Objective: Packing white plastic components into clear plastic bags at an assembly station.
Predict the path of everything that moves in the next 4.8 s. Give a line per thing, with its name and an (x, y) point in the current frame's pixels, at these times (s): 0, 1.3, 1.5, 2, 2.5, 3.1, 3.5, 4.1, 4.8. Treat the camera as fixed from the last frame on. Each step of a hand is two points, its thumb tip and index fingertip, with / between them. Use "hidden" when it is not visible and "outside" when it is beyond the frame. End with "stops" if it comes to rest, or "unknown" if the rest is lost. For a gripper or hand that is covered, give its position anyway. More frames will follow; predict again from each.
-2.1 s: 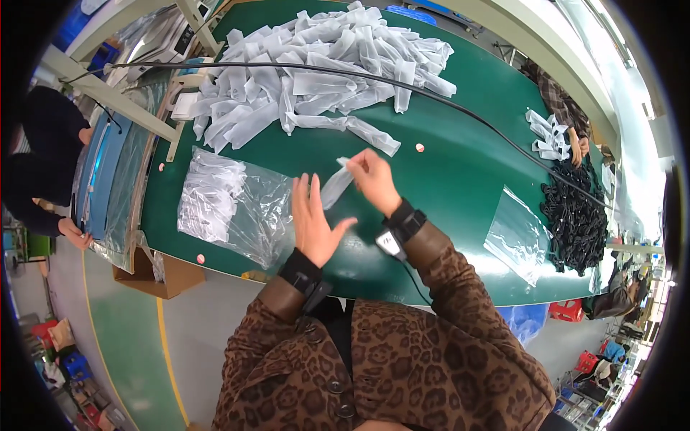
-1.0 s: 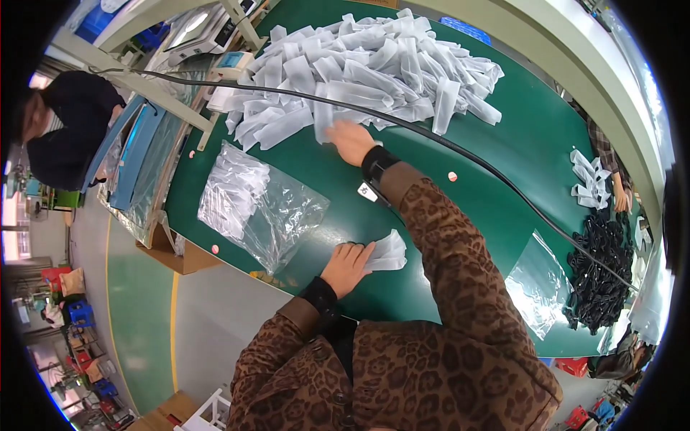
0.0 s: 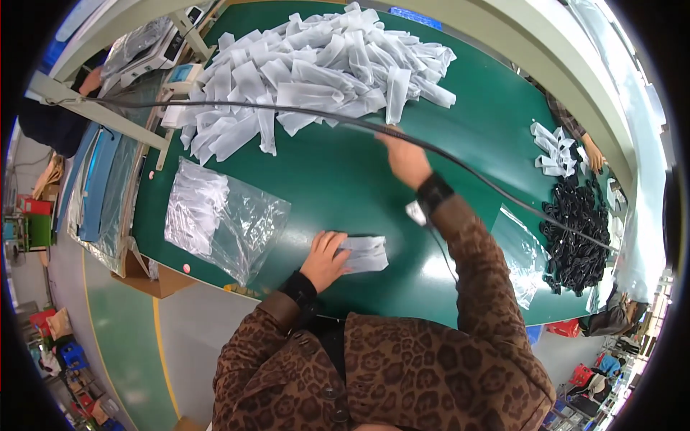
white plastic sleeve: (396, 95) (396, 95) (396, 95) (366, 240) (373, 242) hidden hidden hidden hidden
white plastic sleeve: hidden hidden hidden (357, 107) (352, 118) (364, 227) (366, 237) hidden hidden
left hand: (349, 271)/(346, 252) (359, 271)/(362, 235) (356, 274)/(359, 241) (356, 271)/(360, 245) (356, 282)/(358, 252) (354, 275)/(366, 243) (348, 275)/(364, 246) (345, 244)/(346, 232) (354, 240)/(357, 234)
right hand: (391, 152)/(379, 142) (375, 247)/(376, 236) (378, 241)/(377, 231) (390, 232)/(381, 225) (375, 118)/(373, 111) (388, 242)/(387, 238) (388, 255)/(386, 252) (345, 278)/(355, 236) (362, 271)/(359, 249)

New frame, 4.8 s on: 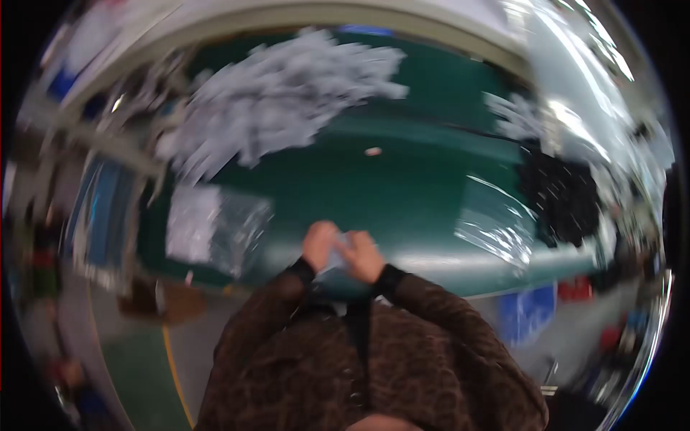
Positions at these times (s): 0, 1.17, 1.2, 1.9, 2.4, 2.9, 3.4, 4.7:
clear plastic bag of white sleeves: (218, 228) (187, 249) (186, 250) (189, 252) (192, 248) (197, 252) (201, 246) (217, 227)
stack of white plastic sleeves: (336, 256) (227, 261) (226, 261) (198, 238) hidden hidden hidden hidden
left hand: (331, 236)/(333, 231) (214, 269)/(213, 270) (213, 269)/(213, 270) (207, 292)/(206, 293) (222, 289)/(220, 288) (220, 298)/(220, 295) (227, 297)/(227, 295) (215, 268)/(196, 257)
right hand: (344, 263)/(336, 241) (215, 258)/(213, 254) (212, 259)/(211, 255) (196, 270)/(192, 241) (192, 263)/(185, 236) (201, 268)/(193, 242) (201, 263)/(194, 235) (214, 259)/(198, 233)

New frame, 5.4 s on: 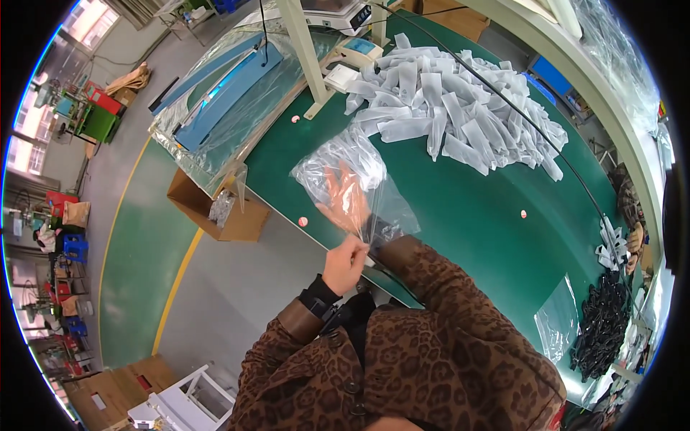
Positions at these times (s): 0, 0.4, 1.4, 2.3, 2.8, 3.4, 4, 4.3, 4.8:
bunch of white plastic sleeves: hidden hidden (467, 202) (486, 221) stops
white plastic sleeve: hidden hidden hidden (446, 246) (445, 248) (459, 263) (461, 266) (461, 273) (475, 270)
white plastic sleeve: hidden hidden hidden (517, 235) (513, 289) stops
left hand: (364, 252)/(362, 251) (369, 251)/(369, 247) (424, 277)/(427, 269) (423, 240)/(418, 238) (421, 241)/(418, 239) (438, 259)/(441, 248) (443, 257)/(441, 255) (450, 270)/(448, 260) (474, 284)/(476, 273)
right hand: (322, 202)/(333, 173) (326, 194)/(335, 183) (467, 224)/(472, 199) (503, 253)/(500, 253) (465, 259)/(469, 255) (481, 274)/(481, 271) (482, 269)/(487, 265) (482, 267)/(481, 267) (488, 284)/(496, 273)

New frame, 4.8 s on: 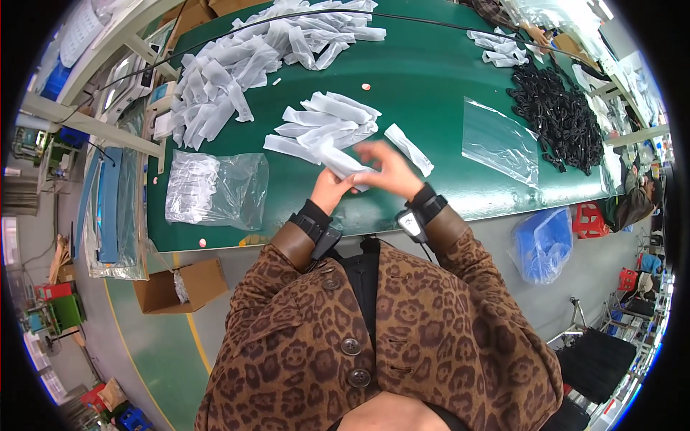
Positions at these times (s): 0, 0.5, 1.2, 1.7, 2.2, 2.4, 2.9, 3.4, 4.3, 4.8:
white plastic sleeve: (344, 165) (363, 190) (360, 208) (342, 209) hidden hidden hidden hidden hidden hidden
white plastic sleeve: (409, 150) (409, 150) (343, 192) hidden hidden hidden hidden hidden hidden hidden
white plastic sleeve: (291, 149) (291, 149) (291, 149) (295, 165) (321, 191) hidden hidden hidden hidden hidden
white plastic sleeve: hidden hidden hidden (327, 139) (324, 140) (325, 135) (340, 160) (320, 175) (334, 190) hidden
white plastic sleeve: hidden hidden hidden (353, 132) (353, 132) (353, 132) (353, 132) (353, 132) (372, 135) (338, 169)
stack of white plastic sleeves: hidden hidden (348, 199) (336, 206) (331, 202) (331, 201) (331, 202) (333, 206) (338, 202) (355, 211)
left hand: (359, 176)/(357, 166) (352, 194)/(354, 180) (354, 210)/(355, 202) (334, 220)/(329, 201) (336, 220)/(333, 193) (337, 220)/(332, 191) (335, 221)/(332, 193) (340, 224)/(334, 196) (342, 223)/(337, 192) (353, 230)/(355, 194)
right hand: (361, 165)/(361, 151) (372, 196)/(375, 187) (361, 192)/(359, 180) (323, 178)/(324, 169) (334, 141)/(331, 130) (337, 142)/(334, 132) (326, 156)/(323, 147) (338, 183)/(333, 171) (367, 159)/(372, 151) (359, 184)/(354, 172)

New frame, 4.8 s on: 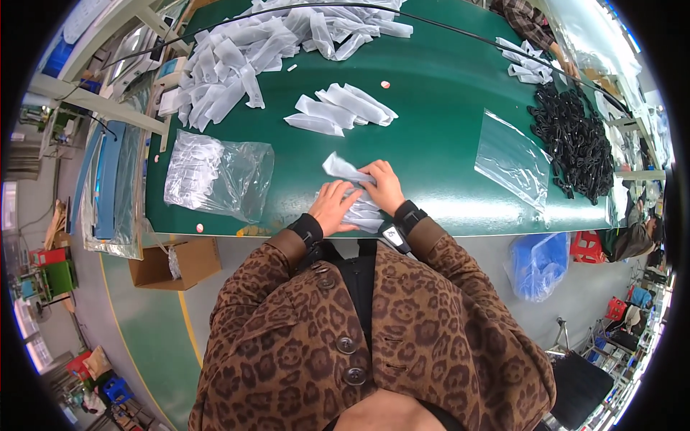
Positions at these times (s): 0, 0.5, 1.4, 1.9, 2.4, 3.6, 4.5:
stack of white plastic sleeves: (359, 210) (354, 196) (342, 178) (313, 176) (248, 180) (235, 172) (235, 172)
white plastic sleeve: hidden hidden hidden hidden hidden (365, 146) (346, 171)
left hand: (354, 228)/(361, 192) (354, 218)/(351, 180) (330, 175)/(327, 158) (293, 181)/(289, 162) (242, 190)/(239, 187) (299, 200)/(301, 197) (348, 193)/(340, 168)
right hand: (366, 181)/(363, 169) (357, 225)/(359, 179) (362, 202)/(352, 166) (343, 195)/(336, 156) (274, 198)/(262, 161) (342, 144)/(339, 143) (385, 172)/(383, 150)

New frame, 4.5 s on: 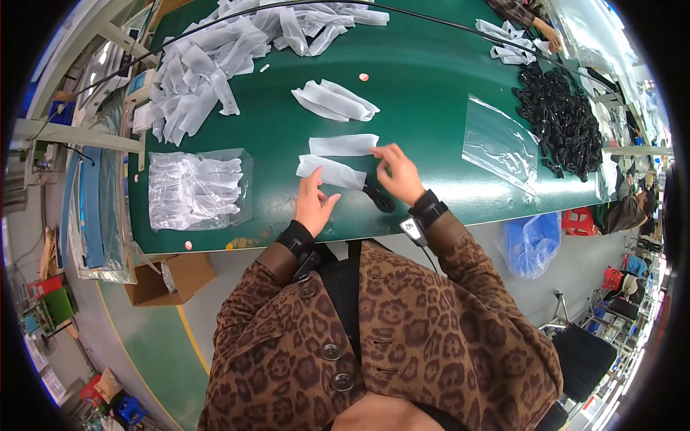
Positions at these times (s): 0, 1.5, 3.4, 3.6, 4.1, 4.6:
white plastic sleeve: (332, 172) (316, 187) (356, 154) (336, 178) (333, 182) (349, 194)
coiled black cable: (378, 197) (350, 189) hidden hidden hidden hidden
left hand: (337, 195)/(326, 170) (337, 189)/(342, 179) (344, 163)/(353, 147) (349, 175)/(351, 156) (338, 172)/(331, 154) (340, 188)/(341, 180)
right hand: (373, 170)/(369, 148) (346, 196)/(351, 186) (350, 172)/(355, 162) (352, 154)/(361, 148) (355, 196)/(355, 183) (358, 165)/(358, 153)

